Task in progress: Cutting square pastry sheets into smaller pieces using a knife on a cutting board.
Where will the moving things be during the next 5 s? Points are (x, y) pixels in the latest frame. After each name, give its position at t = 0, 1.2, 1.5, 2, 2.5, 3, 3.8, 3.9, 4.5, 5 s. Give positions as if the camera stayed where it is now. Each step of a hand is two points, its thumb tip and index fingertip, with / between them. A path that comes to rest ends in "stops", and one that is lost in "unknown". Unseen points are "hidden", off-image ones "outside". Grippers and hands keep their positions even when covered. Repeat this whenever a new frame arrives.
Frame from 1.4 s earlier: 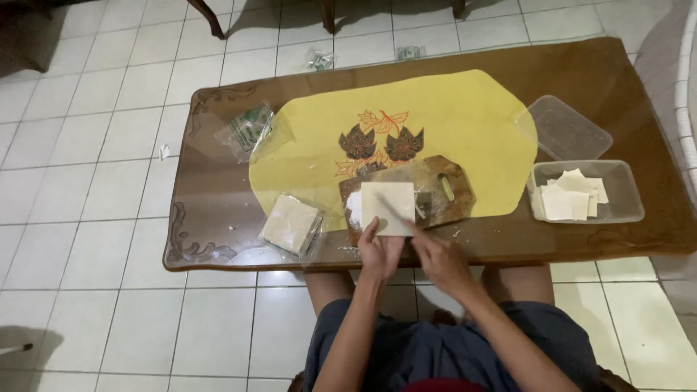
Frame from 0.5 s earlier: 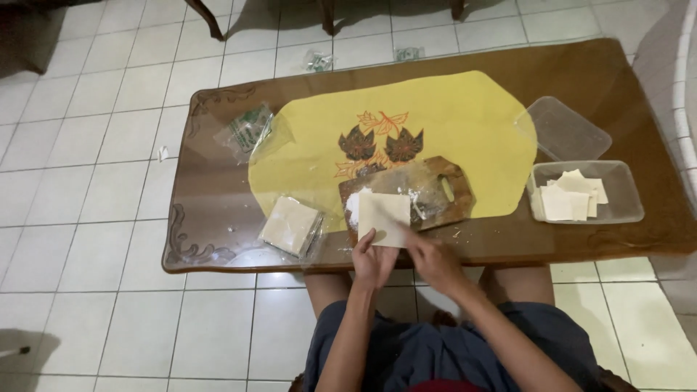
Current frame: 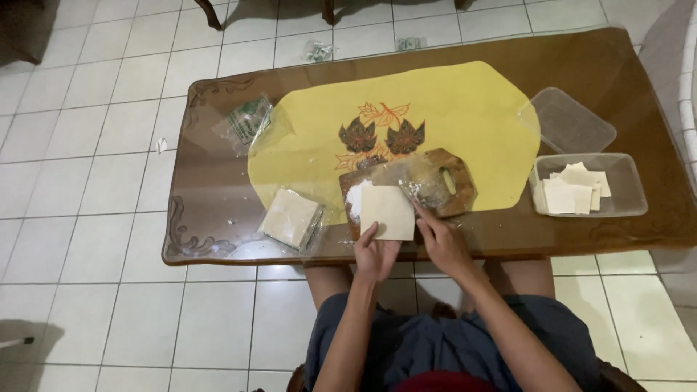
black-handled knife: (416, 204) (410, 219) (410, 218) (422, 212) (422, 206) (438, 176) (420, 212) (421, 212) (443, 175) (372, 228)
left hand: (379, 220)/(384, 202) (385, 208)/(399, 195) (384, 212)/(397, 200) (378, 220)/(390, 210) (380, 206)/(393, 195) (377, 214)/(390, 193) (395, 206)/(396, 200) (395, 205)/(395, 198) (404, 203)/(400, 199) (367, 188)/(401, 181)
right hand: (421, 224)/(410, 202) (423, 237)/(429, 206) (415, 233)/(423, 196) (418, 224)/(426, 195) (425, 218)/(434, 193) (418, 213)/(449, 173) (431, 238)/(433, 204) (426, 236)/(431, 203) (421, 209)/(432, 199) (406, 231)/(393, 223)

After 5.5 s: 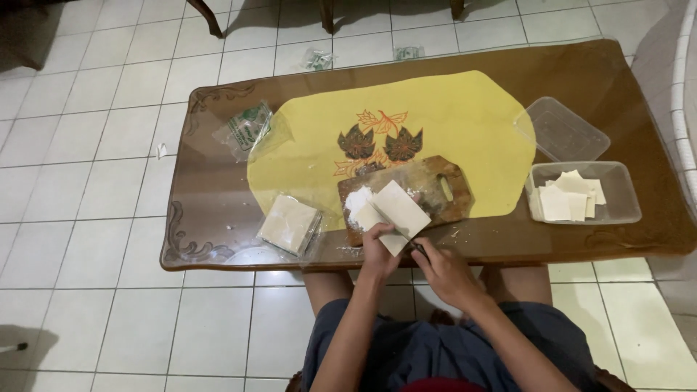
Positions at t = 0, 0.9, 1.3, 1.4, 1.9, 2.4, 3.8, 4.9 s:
black-handled knife: (397, 229) (395, 224) (417, 216) (413, 222) (417, 216) (407, 221) (423, 220) (398, 229)
left hand: (397, 217)/(402, 197) (391, 223)/(396, 205) (393, 226)/(392, 209) (392, 229)/(391, 213) (392, 230)/(393, 217) (393, 223)/(392, 205) (384, 218)/(387, 202) (391, 229)/(391, 210)
right hand: (413, 249)/(413, 251) (407, 239)/(414, 251) (418, 228)/(426, 236) (414, 233)/(417, 237) (416, 229)/(427, 231) (412, 235)/(420, 245) (423, 227)/(427, 231) (406, 245)/(415, 248)

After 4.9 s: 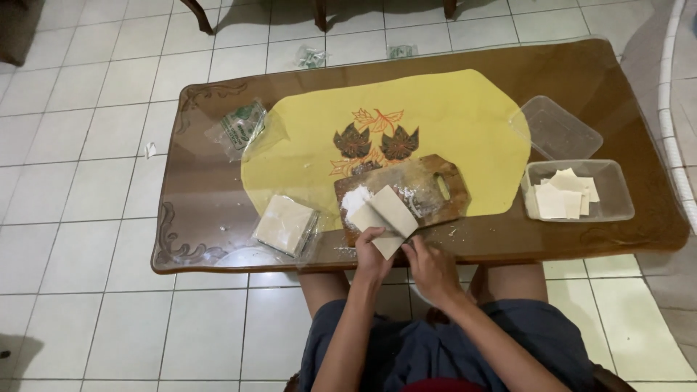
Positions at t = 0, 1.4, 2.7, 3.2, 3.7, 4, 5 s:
black-handled knife: (394, 230) (388, 228) (413, 219) (402, 222) (391, 229) (387, 226) (403, 220)
left hand: (386, 229)/(386, 211) (383, 224)/(388, 211) (377, 224)/(379, 209) (375, 219)/(380, 208) (378, 210)/(387, 193) (376, 208)/(385, 192) (376, 214)/(385, 201)
right hand: (403, 245)/(411, 248) (401, 247)/(409, 247) (420, 236)/(423, 234) (411, 238)/(415, 238) (404, 244)/(408, 235) (404, 239)/(410, 242) (409, 234)/(414, 239)

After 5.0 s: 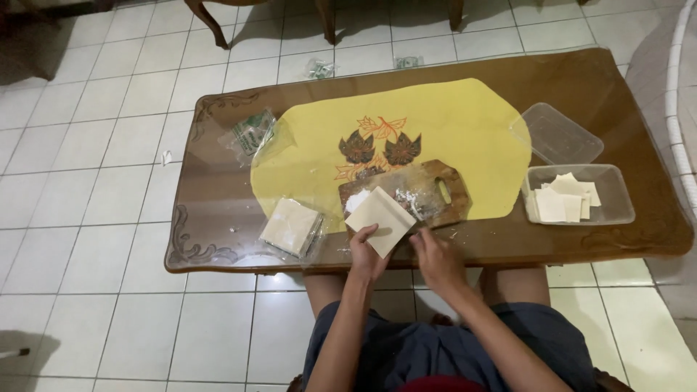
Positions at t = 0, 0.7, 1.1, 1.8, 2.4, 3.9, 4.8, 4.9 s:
square pastry sheet: (380, 221) (382, 227) (385, 231) (386, 234) (383, 232) (388, 225) (390, 223) (382, 219)
black-handled knife: (405, 223) (394, 231) (414, 222) (414, 218) (410, 227) (432, 201) (436, 219) (411, 238)
left hand: (379, 217)/(388, 206) (382, 228)/(389, 212) (380, 231)/(387, 217) (381, 235)/(389, 222) (380, 232)/(387, 219) (380, 218)/(384, 214) (381, 223)/(391, 213) (377, 222)/(383, 210)
right hand: (411, 236)/(416, 242) (405, 243)/(407, 241) (411, 232)/(417, 238) (411, 227)/(422, 227) (411, 234)/(414, 243) (410, 235)/(417, 232) (433, 232)/(432, 233) (418, 250)/(419, 251)

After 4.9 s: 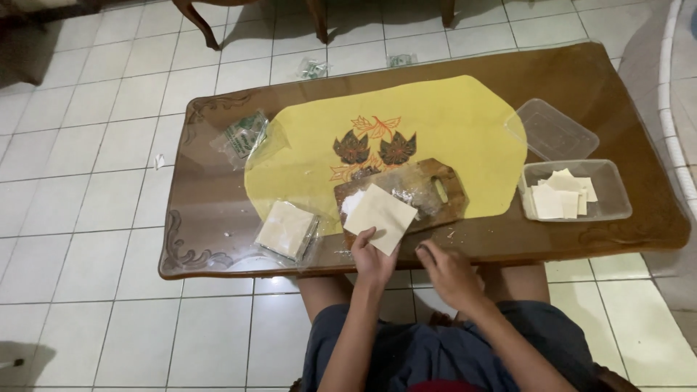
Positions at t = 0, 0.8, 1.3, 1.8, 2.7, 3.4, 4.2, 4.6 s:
square pastry sheet: (380, 219) (376, 223) (377, 221) (374, 224) (378, 223) (377, 224) (387, 221) (397, 235)
black-handled knife: (409, 237) (397, 228) (391, 233) (378, 239) (404, 222) (403, 224) (422, 196) (429, 182)
left hand: (374, 222)/(381, 210) (372, 232)/(377, 214) (374, 230)/(380, 213) (371, 230)/(380, 216) (374, 230)/(382, 216) (373, 229)/(380, 216) (388, 231)/(394, 216) (387, 246)/(396, 223)
right hand: (417, 250)/(418, 251) (409, 240)/(412, 242) (402, 244)/(403, 242) (394, 252)/(396, 250) (407, 235)/(411, 232) (407, 236)/(413, 231) (404, 232)/(412, 234) (412, 219)/(419, 209)

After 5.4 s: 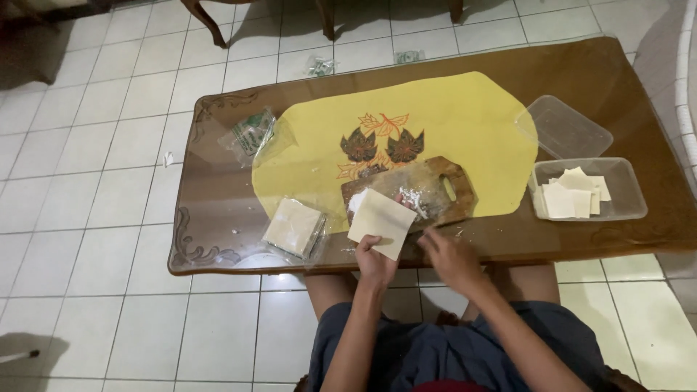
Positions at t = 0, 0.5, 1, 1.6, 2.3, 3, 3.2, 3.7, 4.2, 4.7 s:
square pastry sheet: (382, 224) (385, 226) (380, 227) (382, 227) (382, 228) (347, 246) (344, 249) (351, 255) stops
black-handled knife: (415, 231) (397, 238) (390, 240) (399, 230) (413, 220) (447, 219) (440, 220) (424, 223) (436, 213) (402, 221)
left hand: (381, 226)/(387, 201) (384, 224)/(395, 202) (377, 230)/(386, 210) (378, 234)/(386, 215) (381, 226)/(389, 208) (342, 237)/(345, 221) (337, 241)/(343, 221) (344, 246)/(349, 225) (338, 258)/(350, 228) (339, 260)/(342, 244)
right hand: (419, 239)/(422, 235) (413, 248)/(413, 246) (402, 252)/(405, 247) (410, 242)/(413, 244) (419, 231)/(422, 234) (455, 244)/(454, 223) (446, 246)/(445, 226) (430, 251)/(428, 230) (438, 239)/(439, 216) (409, 245)/(406, 222)

